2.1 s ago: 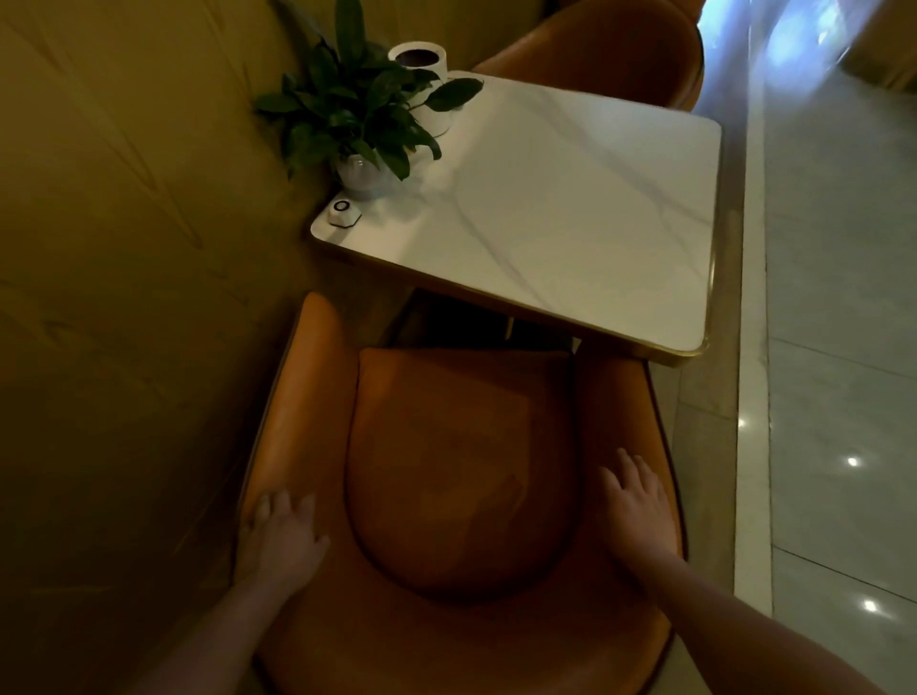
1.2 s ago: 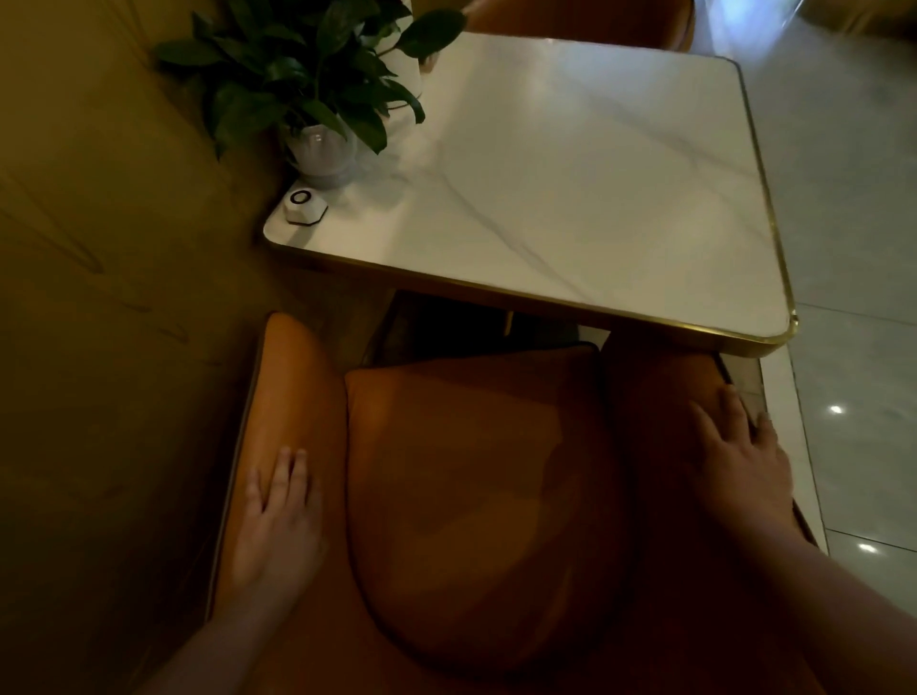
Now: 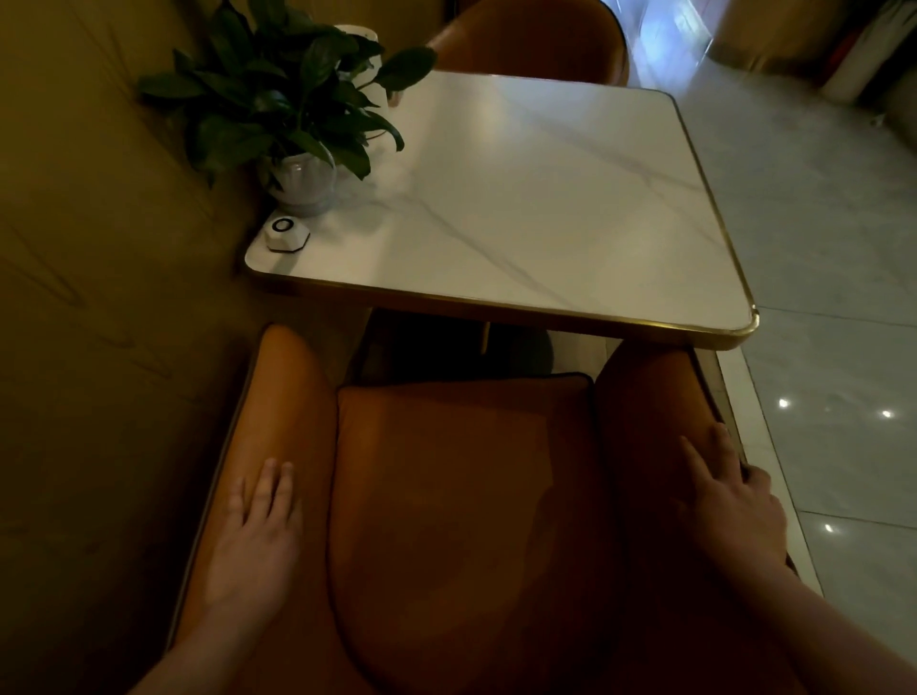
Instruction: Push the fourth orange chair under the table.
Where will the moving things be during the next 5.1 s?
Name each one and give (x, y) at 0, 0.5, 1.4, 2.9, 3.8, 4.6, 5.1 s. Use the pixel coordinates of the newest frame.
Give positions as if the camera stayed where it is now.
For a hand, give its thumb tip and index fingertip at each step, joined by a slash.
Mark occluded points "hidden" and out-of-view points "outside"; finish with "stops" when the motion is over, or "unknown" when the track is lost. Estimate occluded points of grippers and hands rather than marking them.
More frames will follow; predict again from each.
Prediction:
orange leather armchair: (473, 552) (474, 557) (444, 568) (383, 690) (389, 645) (400, 629) (409, 607)
left hand: (303, 533)/(304, 477) (303, 540)/(302, 484) (277, 503)/(290, 448) outside outside outside outside
right hand: (667, 498)/(688, 427) (678, 504)/(695, 427) (654, 546)/(686, 472) outside outside outside outside

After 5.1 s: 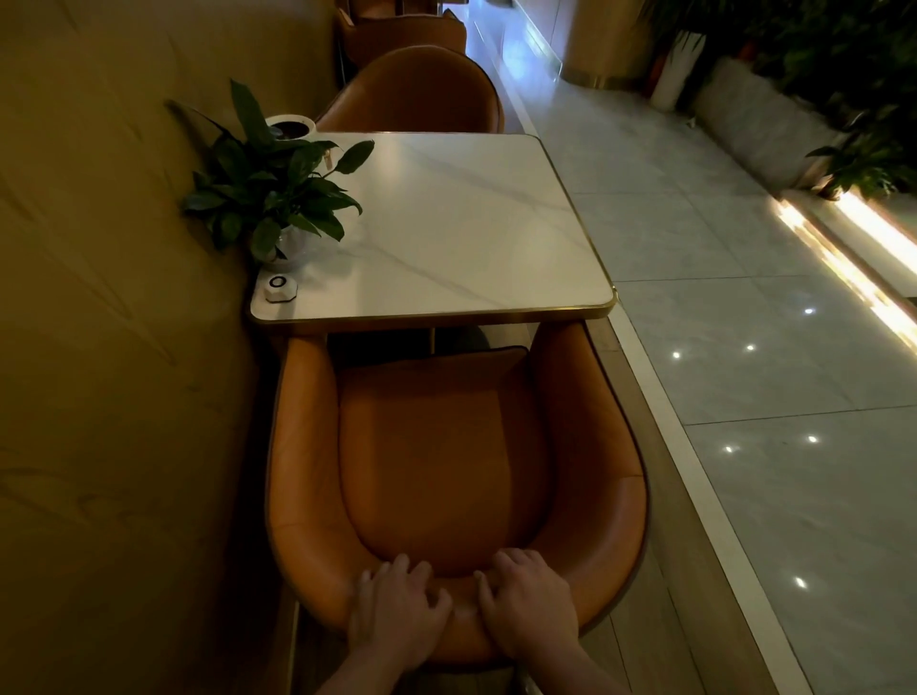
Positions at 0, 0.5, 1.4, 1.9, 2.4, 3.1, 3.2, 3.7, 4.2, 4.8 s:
orange leather armchair: (450, 494) (451, 494) (439, 496) (436, 493) (430, 489) (430, 489) (429, 489) (427, 455) stops
left hand: (445, 583)/(428, 575) (441, 582)/(420, 585) (422, 596)/(402, 585) (419, 587)/(400, 593) (401, 574)/(392, 568) (406, 572)/(392, 559) (404, 572)/(390, 555) (412, 529)/(395, 497) (457, 447)/(425, 410) (531, 381)/(493, 346)
right hand: (477, 568)/(489, 572) (469, 574)/(492, 598) (448, 606)/(473, 616) (446, 611)/(474, 617) (437, 575)/(454, 592) (452, 568)/(470, 569) (449, 567)/(469, 569) (469, 525)/(483, 533) (500, 437)/(507, 434) (581, 366)/(580, 356)

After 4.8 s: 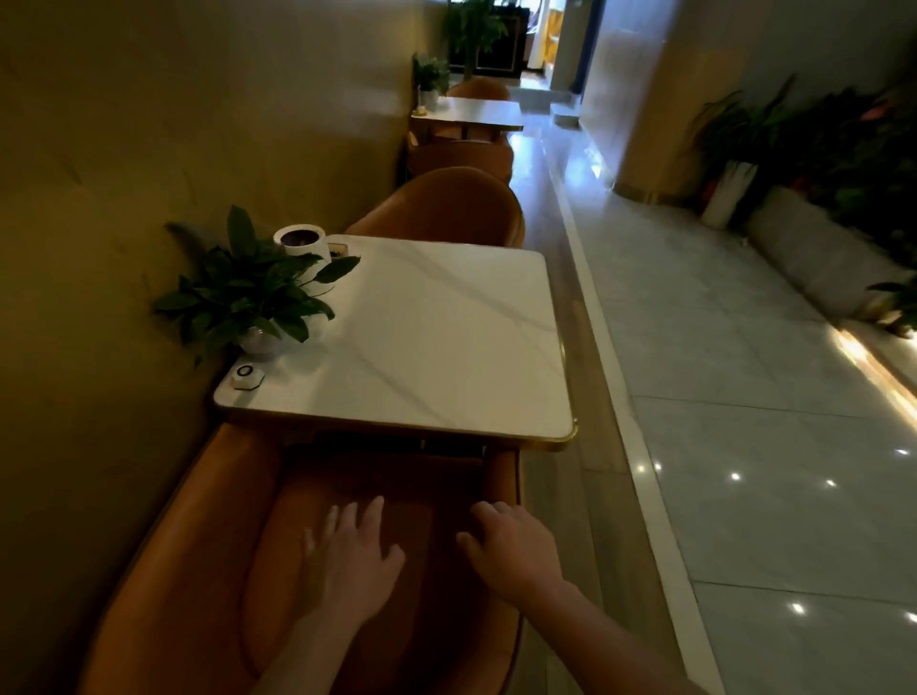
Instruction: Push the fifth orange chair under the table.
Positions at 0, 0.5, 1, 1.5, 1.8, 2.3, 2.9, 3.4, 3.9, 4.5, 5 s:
left hand: (400, 532)/(376, 483) (536, 471)/(506, 429) (676, 368)/(644, 338) (660, 278)/(634, 259) (642, 242)/(619, 227) (621, 201)/(602, 191) (565, 174)/(548, 168) (528, 163)/(512, 163) (502, 160)/(489, 163) (482, 170)/(475, 180) (483, 176)/(483, 193)
right hand: (456, 525)/(467, 509) (582, 455)/(581, 446) (704, 366)/(695, 355) (674, 272)/(669, 267) (655, 237)/(651, 234) (633, 193)/(629, 194) (571, 164)/(565, 164) (527, 158)/(525, 161) (495, 152)/(495, 156) (467, 168)/(460, 174) (466, 168)/(465, 175)

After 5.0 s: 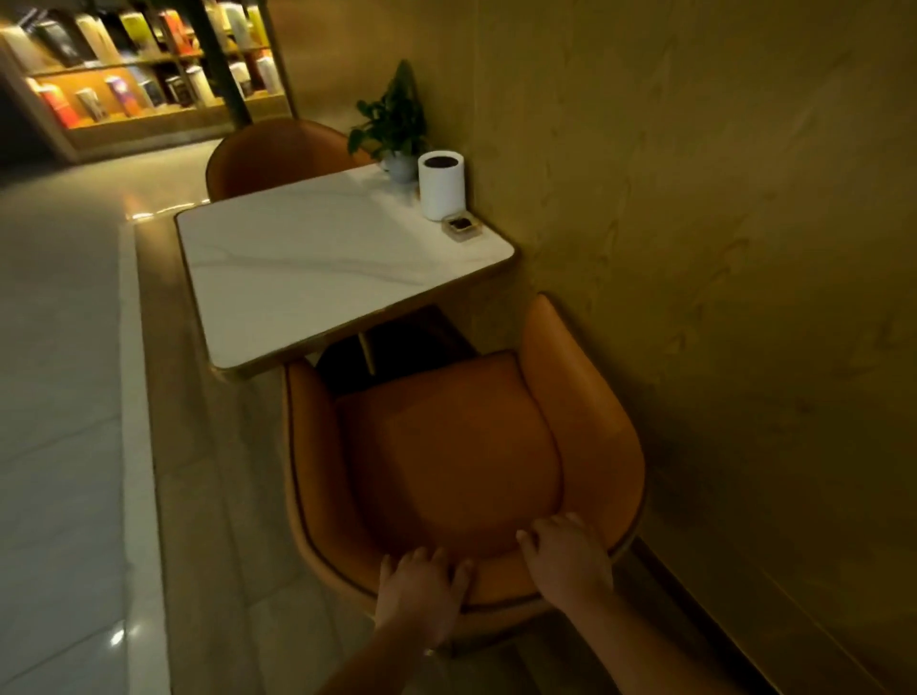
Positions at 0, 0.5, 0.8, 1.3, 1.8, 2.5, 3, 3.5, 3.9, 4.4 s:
orange leather armchair: (458, 466) (461, 474) (462, 483) (468, 486) (469, 456) (472, 440) (473, 440) (489, 437) (493, 436) (492, 429)
left hand: (465, 561)/(453, 565) (465, 562)/(453, 575) (510, 580)/(498, 576) (476, 578)/(465, 580) (488, 534)/(474, 541) (499, 507)/(483, 521) (498, 505)/(485, 519) (497, 501)/(479, 506) (523, 487)/(498, 496) (520, 479)/(495, 483)
right hand: (521, 522)/(528, 543) (531, 534)/(542, 568) (567, 526)/(575, 545) (568, 527)/(575, 545) (570, 482)/(575, 486) (571, 454)/(575, 462) (567, 454)/(569, 459) (568, 451)/(568, 458) (589, 431)/(593, 452) (587, 419)/(585, 425)

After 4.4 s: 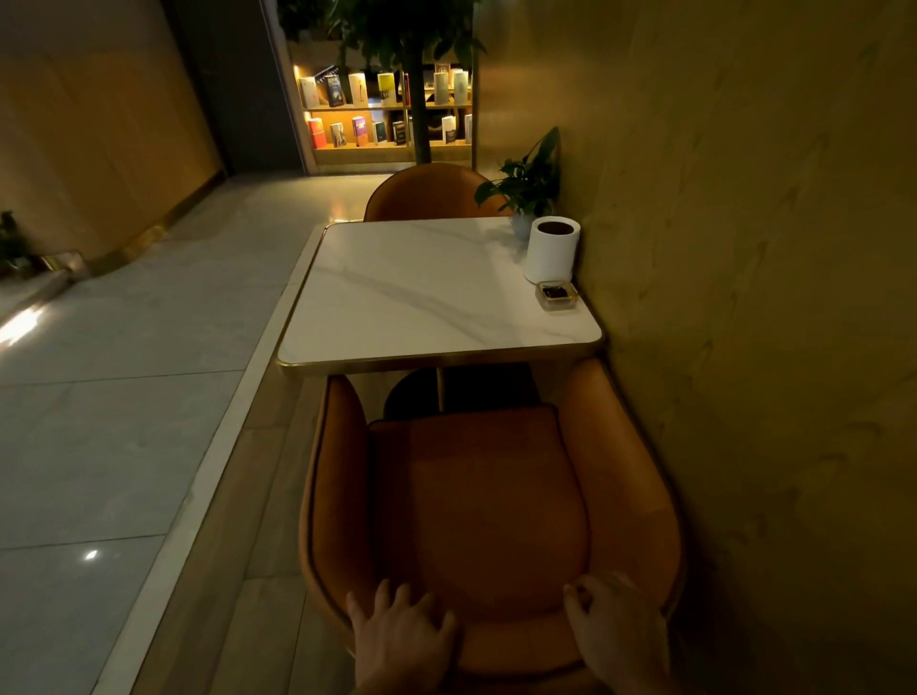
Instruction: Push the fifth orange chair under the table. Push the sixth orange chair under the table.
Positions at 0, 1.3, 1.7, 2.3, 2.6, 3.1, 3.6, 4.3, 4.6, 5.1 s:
orange leather armchair: (487, 523) (481, 530) (451, 515) (451, 515) (451, 515) (451, 515) (451, 515) hidden hidden hidden
left hand: (455, 601)/(439, 588) (444, 600)/(422, 578) (420, 579)/(408, 541) (388, 552)/(400, 498) (395, 627)/(423, 572) outside unknown
right hand: (567, 569)/(568, 575) (562, 586)/(570, 595) (539, 584)/(555, 564) (484, 577)/(519, 557) outside outside unknown

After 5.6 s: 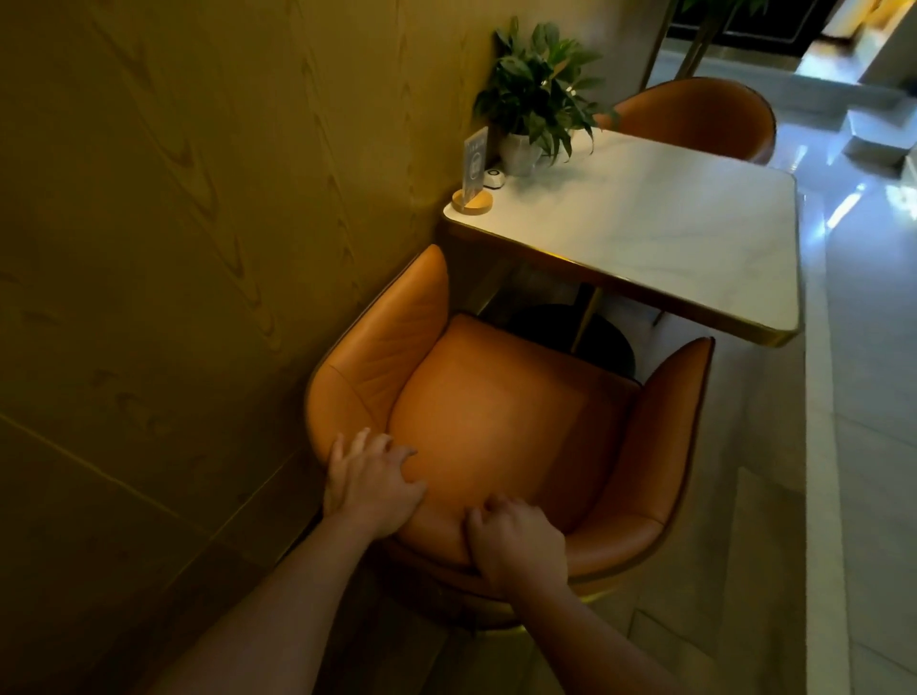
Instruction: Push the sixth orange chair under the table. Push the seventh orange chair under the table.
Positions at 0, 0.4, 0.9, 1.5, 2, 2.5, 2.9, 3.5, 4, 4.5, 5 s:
orange leather armchair: (504, 437) (491, 422) (494, 416) (493, 407) stops
left hand: (427, 472)/(416, 439) (425, 470)/(416, 443) (418, 446)/(413, 422) (424, 432)/(421, 413) (428, 427)/(421, 408) (427, 428)/(418, 409) (424, 431)/(415, 413) (447, 417)/(451, 384) (658, 403)/(645, 357) (881, 352)/(851, 306) outside/(908, 239)
right hand: (475, 512)/(487, 526) (477, 495)/(487, 513) (475, 512)/(480, 526) (476, 463)/(481, 463) (473, 456)/(481, 470) (475, 456)/(484, 467) (474, 457)/(488, 466) (525, 450)/(544, 445) (740, 434)/(746, 425) outside outside

